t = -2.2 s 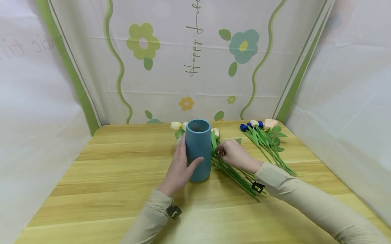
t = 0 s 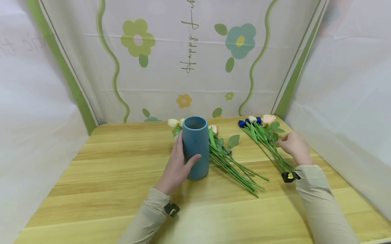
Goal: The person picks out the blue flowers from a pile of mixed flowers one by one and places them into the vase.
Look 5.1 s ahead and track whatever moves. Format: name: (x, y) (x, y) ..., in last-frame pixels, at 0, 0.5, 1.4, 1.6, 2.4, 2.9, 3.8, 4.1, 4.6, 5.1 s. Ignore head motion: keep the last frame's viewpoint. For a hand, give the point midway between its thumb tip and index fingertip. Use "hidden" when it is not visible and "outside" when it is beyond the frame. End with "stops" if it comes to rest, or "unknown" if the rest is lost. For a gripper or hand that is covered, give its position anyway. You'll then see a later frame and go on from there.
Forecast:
peach rose: (274, 136) (274, 136) (274, 136) (274, 136) (275, 136) (277, 126) (264, 122) (255, 123) (236, 125) (221, 133)
right hand: (283, 146) (285, 151) (287, 156) (286, 156) (291, 152) (291, 147) (275, 140) (268, 141) (251, 144) (238, 149)

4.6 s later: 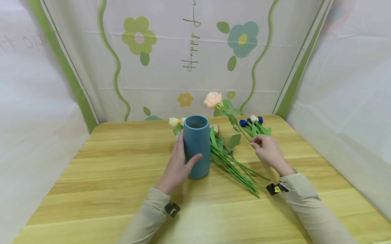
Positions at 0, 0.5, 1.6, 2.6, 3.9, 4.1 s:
peach rose: (238, 125) (223, 133) (223, 143) (224, 147) stops
white tulip: (263, 133) (263, 133) (263, 133) (263, 133) (268, 140) (268, 140)
right hand: (253, 144) (240, 149) (236, 154) (253, 146) (276, 149) (276, 149)

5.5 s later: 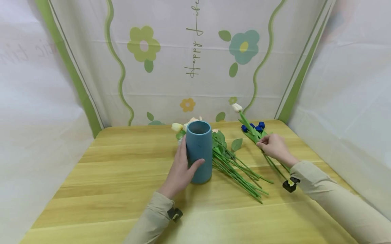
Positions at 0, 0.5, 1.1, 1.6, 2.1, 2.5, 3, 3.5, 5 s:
white tulip: (256, 138) (234, 138) (227, 150) (227, 154) stops
right hand: (259, 145) (240, 150) (231, 155) (231, 160) (232, 158) (243, 150) (271, 143) (277, 150) (278, 148)

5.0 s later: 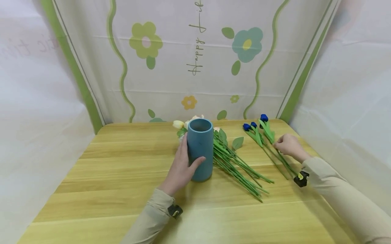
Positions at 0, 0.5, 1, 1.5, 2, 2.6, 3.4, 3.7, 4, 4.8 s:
blue tulip: (274, 143) (273, 138) (264, 138) (258, 137) (242, 146) (214, 152) (211, 157) (210, 156) (197, 148) (172, 116)
right hand: (280, 148) (276, 144) (266, 142) (257, 145) (243, 158) (221, 167) (216, 170) (218, 169) (229, 162) (240, 159)

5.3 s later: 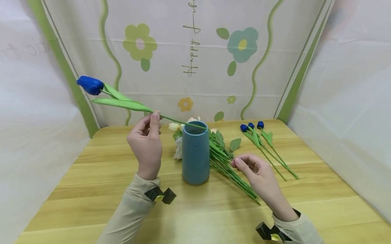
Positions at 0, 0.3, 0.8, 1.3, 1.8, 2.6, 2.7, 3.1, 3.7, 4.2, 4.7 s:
blue tulip: (145, 110) (154, 113) (180, 116) (190, 114) (194, 130) stops
left hand: (158, 113) (163, 116) (184, 124) (192, 126) (189, 126) (191, 140) (190, 142) (190, 145) (188, 148) stops
right hand: (235, 163) (233, 164) (233, 164) (233, 165) (232, 165) (247, 151) (249, 149) (271, 134) (285, 142) (279, 147) (280, 151)

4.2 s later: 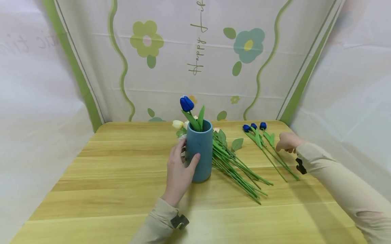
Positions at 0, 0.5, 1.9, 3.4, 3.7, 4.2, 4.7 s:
blue tulip: (274, 148) (274, 149) (273, 141) (255, 138) (247, 142) (237, 148) (223, 151)
left hand: (191, 146) (192, 147) (192, 147) (189, 147) (187, 147) (193, 151) (203, 157)
right hand: (281, 148) (281, 152) (278, 144) (254, 141) (247, 144) (238, 157) (227, 165)

